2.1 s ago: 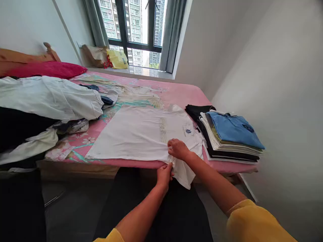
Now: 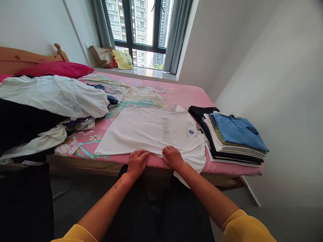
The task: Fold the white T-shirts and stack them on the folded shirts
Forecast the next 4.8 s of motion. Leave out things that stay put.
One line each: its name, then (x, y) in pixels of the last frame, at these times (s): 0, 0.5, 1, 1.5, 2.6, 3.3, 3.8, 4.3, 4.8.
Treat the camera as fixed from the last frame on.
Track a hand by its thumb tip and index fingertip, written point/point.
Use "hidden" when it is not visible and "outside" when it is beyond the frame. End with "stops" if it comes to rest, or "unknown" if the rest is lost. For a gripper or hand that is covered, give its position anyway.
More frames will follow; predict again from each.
left hand: (148, 156)/(150, 155) (136, 152)/(138, 150) (98, 156)/(101, 149) (94, 153)/(97, 153) (149, 167)/(155, 161) (150, 172)/(155, 165) (130, 156)/(132, 152) (144, 162)/(147, 159) (160, 164)/(165, 161)
right hand: (166, 155)/(164, 154) (165, 161)/(165, 160) (166, 162)/(165, 162) (167, 163)/(166, 164) (163, 163)/(156, 158) (161, 163)/(155, 158) (163, 163)/(155, 158) (165, 163)/(157, 155) (176, 156)/(172, 153)

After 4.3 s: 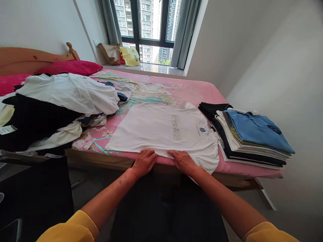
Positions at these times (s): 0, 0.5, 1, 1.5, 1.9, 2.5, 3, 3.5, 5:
left hand: (156, 159)/(159, 155) (171, 161)/(177, 159) (175, 163)/(183, 159) (180, 159)/(182, 158) (184, 160)/(184, 157) (185, 159)/(182, 161) (185, 162)/(186, 160) (184, 163)/(185, 161) (166, 167)/(171, 165)
right hand: (176, 161)/(168, 152) (188, 154)/(184, 150) (185, 150)/(185, 150) (188, 175)/(191, 167) (219, 180)/(215, 177) (197, 152)/(193, 153) (180, 147)/(177, 147) (178, 147)/(176, 142) (152, 149)/(149, 150)

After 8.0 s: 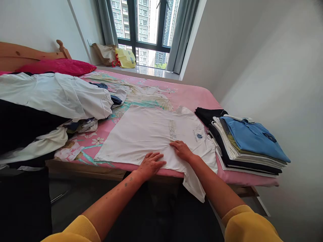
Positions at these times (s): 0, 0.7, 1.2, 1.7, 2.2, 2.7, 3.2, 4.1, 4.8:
white printed T-shirt: (159, 133) (160, 133) (160, 133) (160, 134) (160, 134) (160, 135) (161, 133) (166, 132) (166, 131)
left hand: (162, 165)/(166, 164) (148, 154)/(151, 154) (150, 165)/(158, 165) (140, 155)/(144, 151) (138, 151)/(141, 144) (117, 150)/(119, 144) (150, 169)/(151, 153) (191, 174)/(195, 171) (188, 160)/(190, 155)
right hand: (174, 148)/(169, 145) (178, 148)/(172, 146) (154, 154)/(149, 147) (147, 158)/(145, 148) (141, 165)/(139, 154) (187, 168)/(184, 162) (212, 179)/(213, 176) unknown

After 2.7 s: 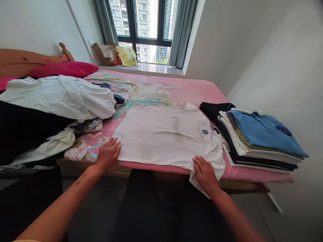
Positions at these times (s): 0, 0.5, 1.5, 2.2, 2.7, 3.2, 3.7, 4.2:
white printed T-shirt: (164, 132) (165, 130) (170, 128) (170, 128) (169, 127) (168, 128) (168, 128) (165, 130)
left hand: (123, 148)/(124, 142) (155, 166)/(156, 150) (197, 171)/(201, 168) (194, 156)/(195, 152) (190, 156)/(190, 147) (189, 155)/(190, 147) (192, 161)/(191, 148) (193, 165)/(194, 154)
right hand: (193, 165)/(190, 158) (220, 176)/(221, 172) unknown

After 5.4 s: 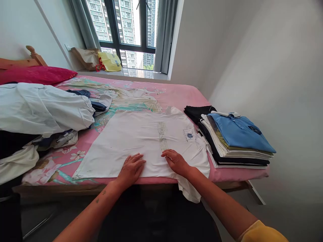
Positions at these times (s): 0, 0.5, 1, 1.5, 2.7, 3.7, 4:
left hand: (143, 164)/(147, 161) (150, 169)/(157, 161) (148, 168)/(157, 160) (148, 168)/(156, 159) (152, 133)/(151, 136) stops
right hand: (166, 157)/(160, 157) (162, 136)/(161, 132) (158, 139)/(157, 133) (154, 141)/(153, 134) (156, 118)/(156, 115) (162, 112)/(163, 112) (157, 112)/(157, 112)

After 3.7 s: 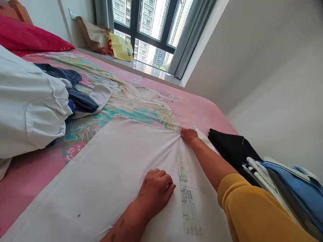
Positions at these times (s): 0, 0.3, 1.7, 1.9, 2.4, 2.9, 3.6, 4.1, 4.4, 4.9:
white printed T-shirt: (154, 183) (154, 184) (154, 190) (154, 188) (150, 189) (148, 192) (161, 196) (164, 204) (166, 218) (167, 218)
left hand: (173, 184)/(171, 189) (172, 184)/(171, 189) (143, 166)/(140, 154) (131, 159)/(126, 148) (120, 152)/(115, 144) (124, 155)/(129, 148) (146, 167)/(143, 153) outside/(68, 217) outside/(97, 226) outside
right hand: (183, 131)/(183, 132) (176, 131)/(175, 130) (155, 141)/(154, 133) (151, 129)/(153, 122) (126, 128)/(129, 120) (118, 129)/(122, 121) (205, 217)/(204, 193) outside/(223, 231) outside/(213, 230) outside

